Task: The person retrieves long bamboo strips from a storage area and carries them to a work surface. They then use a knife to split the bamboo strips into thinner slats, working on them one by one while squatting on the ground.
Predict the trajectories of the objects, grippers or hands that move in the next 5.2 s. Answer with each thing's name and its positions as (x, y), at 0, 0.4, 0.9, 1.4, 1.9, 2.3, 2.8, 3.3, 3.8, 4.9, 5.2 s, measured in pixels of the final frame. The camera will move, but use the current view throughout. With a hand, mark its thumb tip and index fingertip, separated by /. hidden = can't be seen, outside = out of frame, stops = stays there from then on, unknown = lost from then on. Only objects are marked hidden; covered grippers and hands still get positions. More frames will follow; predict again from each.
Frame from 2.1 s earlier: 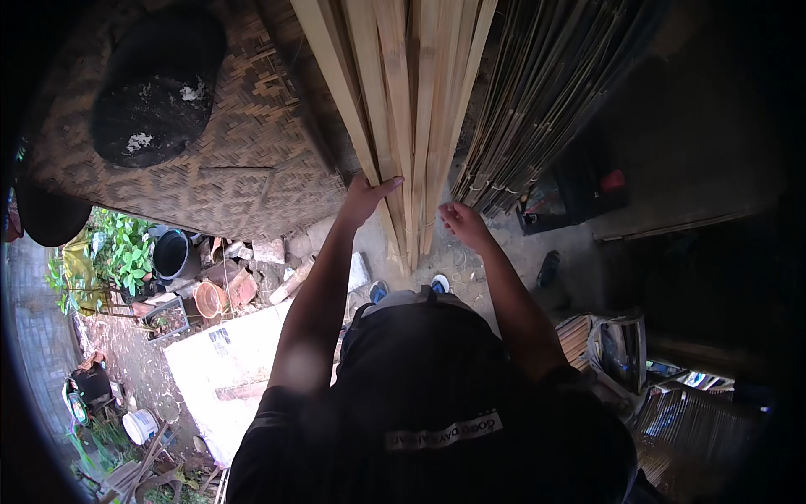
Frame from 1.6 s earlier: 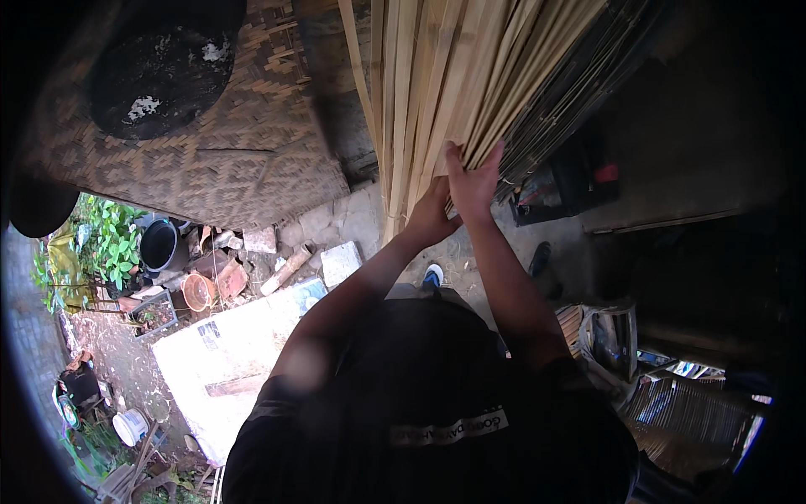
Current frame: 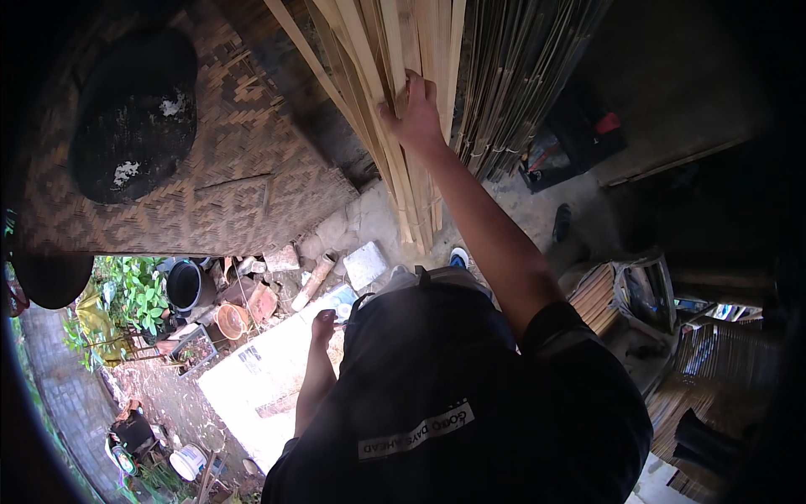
bundle of pale bamboo strips: (431, 57) (431, 60) (434, 28) (455, 37) (516, 41) (499, 19) outside outside outside (353, 319) (374, 363)
left hand: (334, 311)/(334, 311) (334, 326)/(335, 328) (334, 317)/(334, 318) (340, 324)/(341, 326) (348, 312)/(348, 313) (346, 301)/(345, 301) (342, 305)/(344, 309) (347, 300)/(344, 302) (404, 260)/(402, 262) (507, 278)/(499, 265) (456, 302)/(448, 286)
right hand: (378, 110)/(412, 72) (368, 125)/(421, 80) (381, 115)/(423, 92) (413, 149)/(435, 115) (447, 167)/(469, 132) (420, 166)/(444, 135) (418, 158)/(441, 128) (437, 153)/(450, 121) (536, 165)/(538, 132) (469, 306)/(444, 274) (423, 362)/(380, 323)

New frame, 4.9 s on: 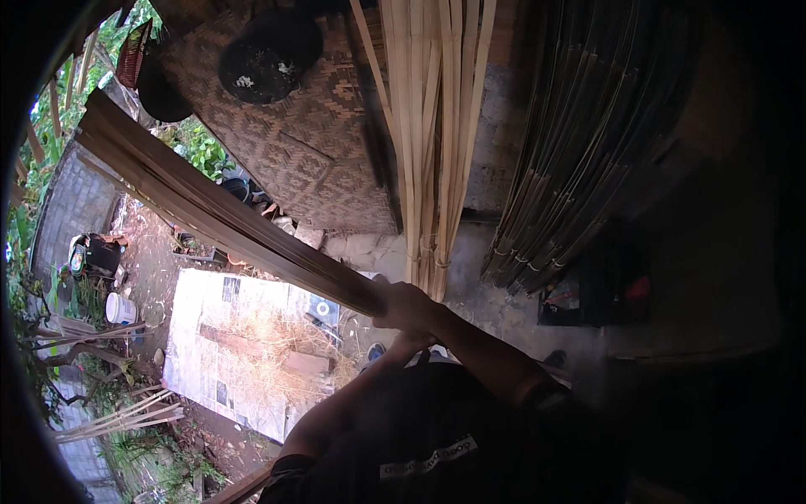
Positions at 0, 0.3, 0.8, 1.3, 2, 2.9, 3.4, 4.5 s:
bundle of pale bamboo strips: (296, 262) (295, 311) (310, 349) (317, 363) (266, 349) (242, 349) (261, 380) (273, 381)
short bamboo binding tie: hidden hidden (433, 330) (417, 341) (302, 355) (238, 367) (271, 396) hidden
left hand: (434, 340)/(438, 329) (379, 325)/(385, 313) (274, 339)/(288, 332) (266, 356)/(279, 351) (189, 357)/(200, 345) (282, 376)/(290, 373) (331, 412)/(336, 416) (366, 403)/(372, 405)
right hand: (378, 323)/(378, 287) (316, 337)/(314, 288) (480, 346)/(490, 299) (527, 338)/(514, 292) (401, 357)/(398, 327) (270, 371)/(280, 363) (372, 302)/(377, 291) (391, 277)/(394, 272)

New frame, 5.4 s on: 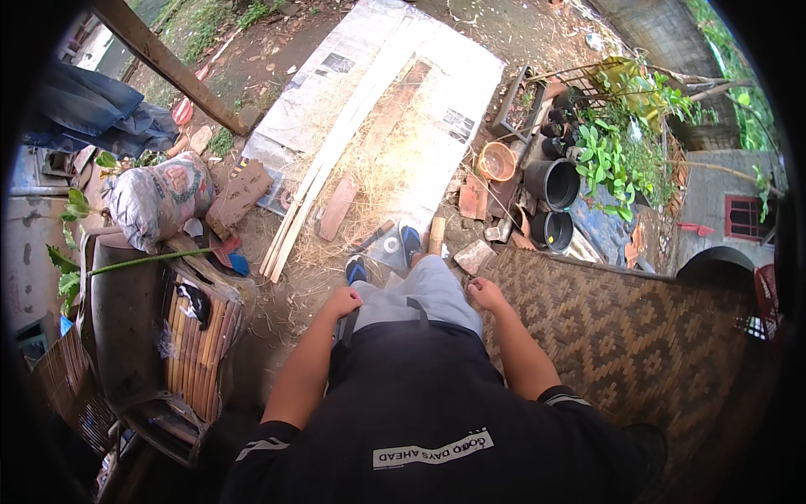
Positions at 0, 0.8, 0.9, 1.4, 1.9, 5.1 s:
bundle of pale bamboo strips: (338, 139) (338, 139) (338, 139) (338, 139) (338, 139) (330, 165)
knife with dark handle: (374, 236) (374, 236) (374, 236) (374, 236) (374, 236) (395, 205)
left hand: (362, 304)/(358, 302) (381, 329)/(378, 331) (378, 332)/(375, 333) (362, 336)/(360, 336) (375, 347)/(373, 345) (302, 252)/(286, 252)
right hand: (469, 287)/(472, 283) (445, 275)/(445, 273) (448, 277)/(448, 277) (424, 288)/(433, 285) (420, 284)/(424, 280) (406, 218)/(409, 208)

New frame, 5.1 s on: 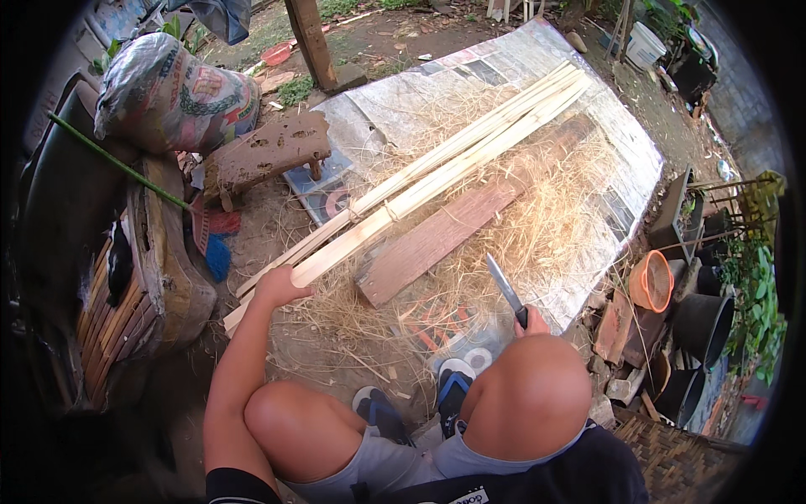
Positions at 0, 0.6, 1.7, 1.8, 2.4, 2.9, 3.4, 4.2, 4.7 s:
bundle of pale bamboo strips: (435, 174) (439, 172) (445, 173) (440, 174) (438, 175) (432, 179) (435, 176) (430, 173) (446, 162)
knife with dark handle: (509, 292) hidden hidden hidden hidden hidden hidden (525, 316) (525, 316)
short bamboo binding tie: (390, 212) (401, 205) (415, 212) (419, 205) (409, 217) (409, 217) (412, 206) (591, 330) (564, 444)
left hand: (314, 294)/(290, 280) (328, 301)/(294, 281) (326, 291)/(298, 275) (324, 294)/(297, 278) (323, 296)/(297, 279) (327, 296)/(300, 283) (323, 295)/(298, 282) (290, 270)/(285, 261) (279, 268)/(272, 261)
right hand: (515, 322)/(526, 306) (406, 214)/(415, 214) (422, 212)/(427, 219) (421, 200)/(426, 205) (420, 227)/(422, 228) (431, 227)/(437, 221) (411, 194)/(409, 200) (590, 347)/(593, 348) (536, 444)/(543, 446)

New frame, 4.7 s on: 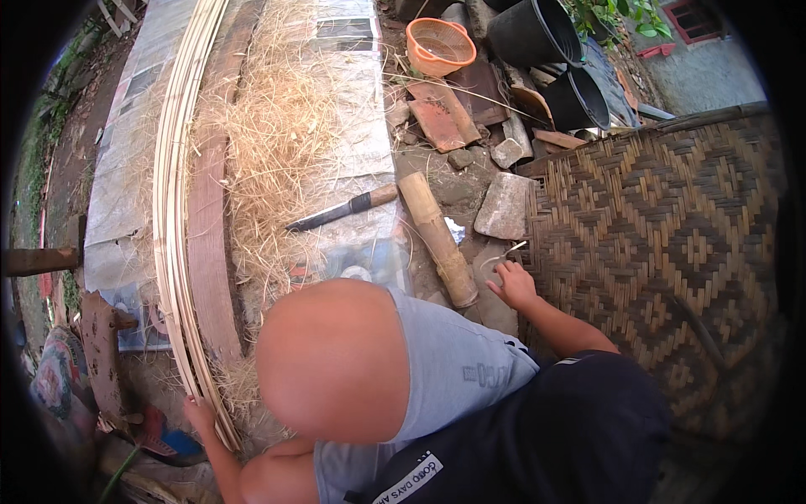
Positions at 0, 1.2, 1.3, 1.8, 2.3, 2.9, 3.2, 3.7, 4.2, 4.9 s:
bundle of pale bamboo strips: (171, 189) (156, 261) stops
knife with dark handle: (344, 209) (334, 208) (344, 207) (278, 208) (276, 297) (230, 322) (218, 296) (216, 289) (234, 336) (215, 299)
single long bamboo strip: hidden (58, 408) (51, 357) (141, 216) (187, 185) (214, 178) stops
left hand: (199, 397)/(193, 399) (136, 448)/(149, 446) (134, 434)/(146, 433) (169, 307)/(183, 318) (199, 266)/(204, 275) (224, 215)/(225, 225) (222, 211)/(222, 217) (224, 212)/(221, 220) (219, 205)/(226, 220) (223, 215)/(218, 222)
right hand: (488, 275)/(496, 270) (372, 207)/(365, 191) (377, 209)/(373, 192) (318, 232)/(319, 220) (317, 303)/(306, 294) (295, 337)/(282, 327) (281, 319)/(272, 303) (286, 332)/(279, 318) (292, 347)/(278, 329) (293, 340)/(277, 323)

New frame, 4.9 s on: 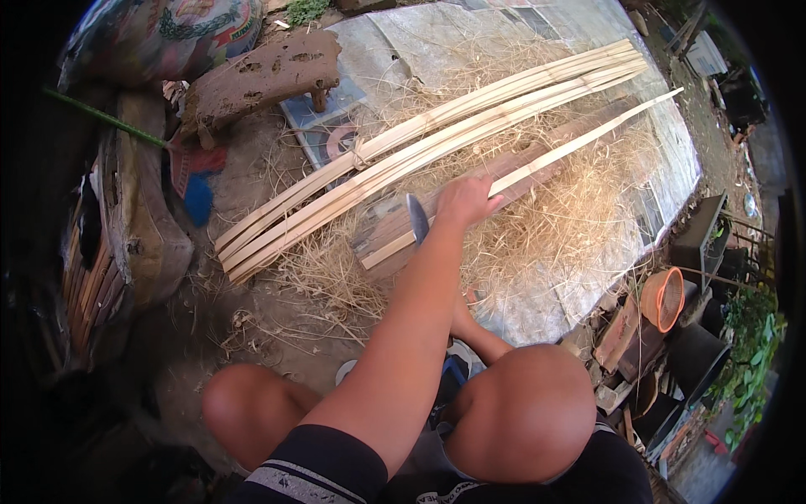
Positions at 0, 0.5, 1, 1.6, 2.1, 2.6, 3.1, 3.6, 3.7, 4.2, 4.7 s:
knife with dark handle: (419, 224) (378, 267) (346, 336) (492, 227) (433, 242) (482, 206) (414, 260) (546, 196) (504, 207) (392, 277) (392, 298)
single long bamboo strip: (523, 171) (524, 172) (521, 170) (522, 166) (515, 170) (503, 172) (519, 164) (508, 169) (508, 170) (518, 170) (528, 168)
left hand: (498, 196)/(482, 188) (503, 192)/(488, 189) (498, 189)/(482, 187) (376, 256)/(353, 241) (350, 279)/(343, 278) (346, 282)/(347, 295) (345, 281)/(345, 294) (326, 296)/(324, 308) (334, 293)/(329, 302) (352, 292)/(349, 300) (336, 287)/(337, 303)
right hand: (408, 322)/(411, 293) (403, 332)/(402, 306) (398, 338)/(397, 305) (514, 269)/(525, 248) (462, 271)/(481, 264) (484, 244)/(501, 240) (456, 277)/(472, 266) (537, 228)/(547, 236) (509, 244)/(521, 246) (435, 289)/(449, 274) (449, 292)/(463, 281)

